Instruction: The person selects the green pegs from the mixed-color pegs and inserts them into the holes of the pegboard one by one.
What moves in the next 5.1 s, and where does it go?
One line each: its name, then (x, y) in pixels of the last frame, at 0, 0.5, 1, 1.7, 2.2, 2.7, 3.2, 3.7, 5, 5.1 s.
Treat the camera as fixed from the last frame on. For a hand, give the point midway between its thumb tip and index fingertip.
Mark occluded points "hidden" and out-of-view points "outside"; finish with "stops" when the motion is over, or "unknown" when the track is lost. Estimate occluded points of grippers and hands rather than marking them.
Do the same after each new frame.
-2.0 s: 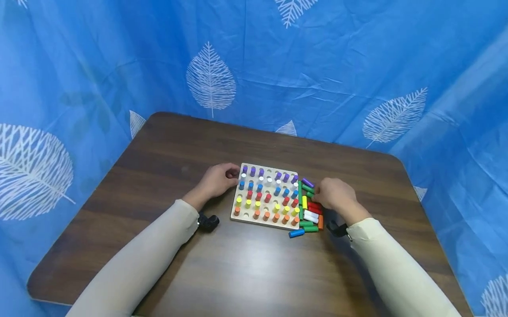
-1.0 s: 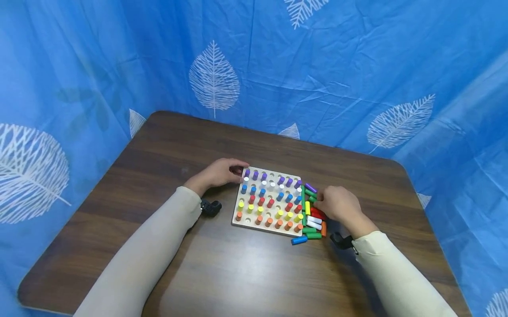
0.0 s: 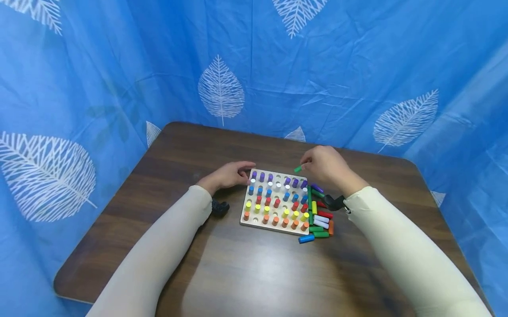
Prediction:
green peg: (298, 169) (288, 165) (279, 163) (269, 166) (261, 167) (261, 169) (257, 167) hidden (255, 167) (255, 167)
right hand: (304, 167) (292, 161) (283, 159) (271, 163) (265, 165) (262, 167) (258, 167) (256, 168) (310, 169) (315, 171)

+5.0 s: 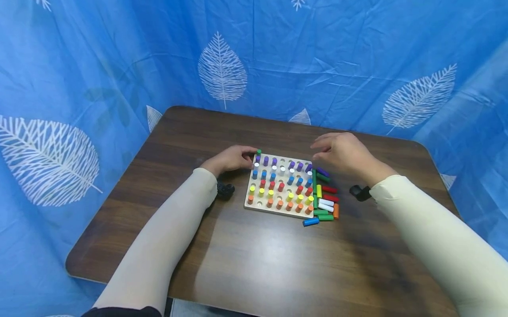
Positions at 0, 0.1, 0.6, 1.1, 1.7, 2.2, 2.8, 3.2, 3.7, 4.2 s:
green peg: (322, 178) (322, 178) (322, 178) (322, 178) (320, 176) (321, 176) (323, 177) (337, 144) (316, 140) (303, 139)
purple peg: (322, 172) (322, 172) (322, 172) (321, 170) (320, 168) (323, 165) (328, 161) (333, 151) stops
right hand: (315, 154) (319, 156) (326, 173) (326, 179) (322, 179) (322, 178) (323, 180) (343, 150) (322, 141) (306, 135)

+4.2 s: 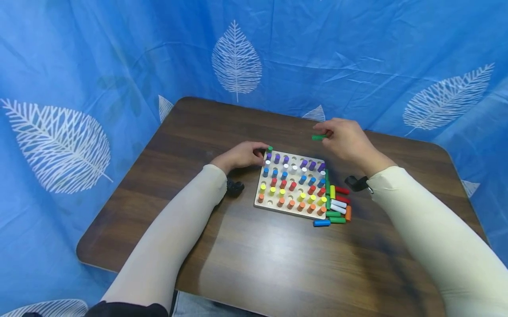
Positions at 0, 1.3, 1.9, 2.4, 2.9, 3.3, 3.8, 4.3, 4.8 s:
green peg: (318, 137) (298, 142) (288, 143) (280, 150) stops
right hand: (322, 134) (299, 141) (288, 145) (281, 149) (277, 151) (279, 150) (300, 153) (324, 151) (330, 169)

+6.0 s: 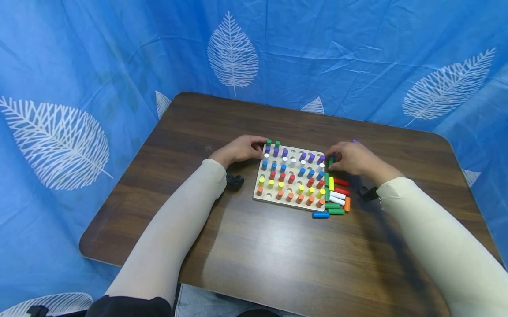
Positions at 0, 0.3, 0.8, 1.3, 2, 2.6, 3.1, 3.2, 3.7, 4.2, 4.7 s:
green peg: (331, 161) (330, 160) (331, 158) (330, 156) (328, 144) (320, 138) (320, 136) (320, 136) (312, 138) (304, 138) (296, 140)
right hand: (330, 163) (328, 164) (327, 161) (328, 159) (325, 146) (319, 139) (318, 135) (318, 136) (310, 139) (301, 140) (294, 142)

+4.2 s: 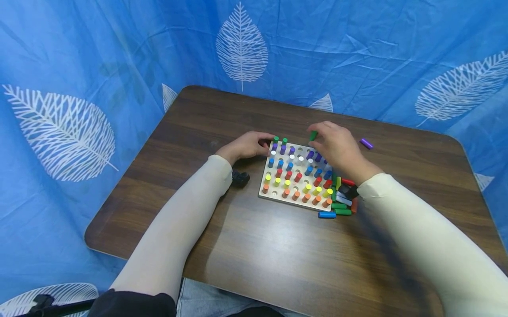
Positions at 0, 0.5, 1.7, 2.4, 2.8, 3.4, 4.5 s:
green peg: (314, 136) (305, 138) (292, 139) stops
right hand: (311, 138) (303, 140) (292, 139) (292, 143) (293, 142) (320, 138) (350, 169)

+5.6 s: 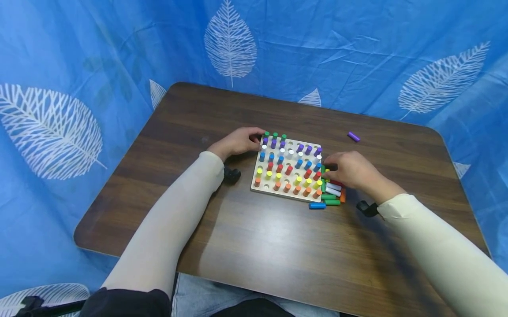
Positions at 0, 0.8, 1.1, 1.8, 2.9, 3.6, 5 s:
green peg: (323, 169) (323, 162) (324, 161) (325, 158) (324, 156) (328, 150) (298, 124)
right hand: (326, 172) (325, 163) (324, 162) (326, 158) (325, 155) (329, 149) (300, 123)

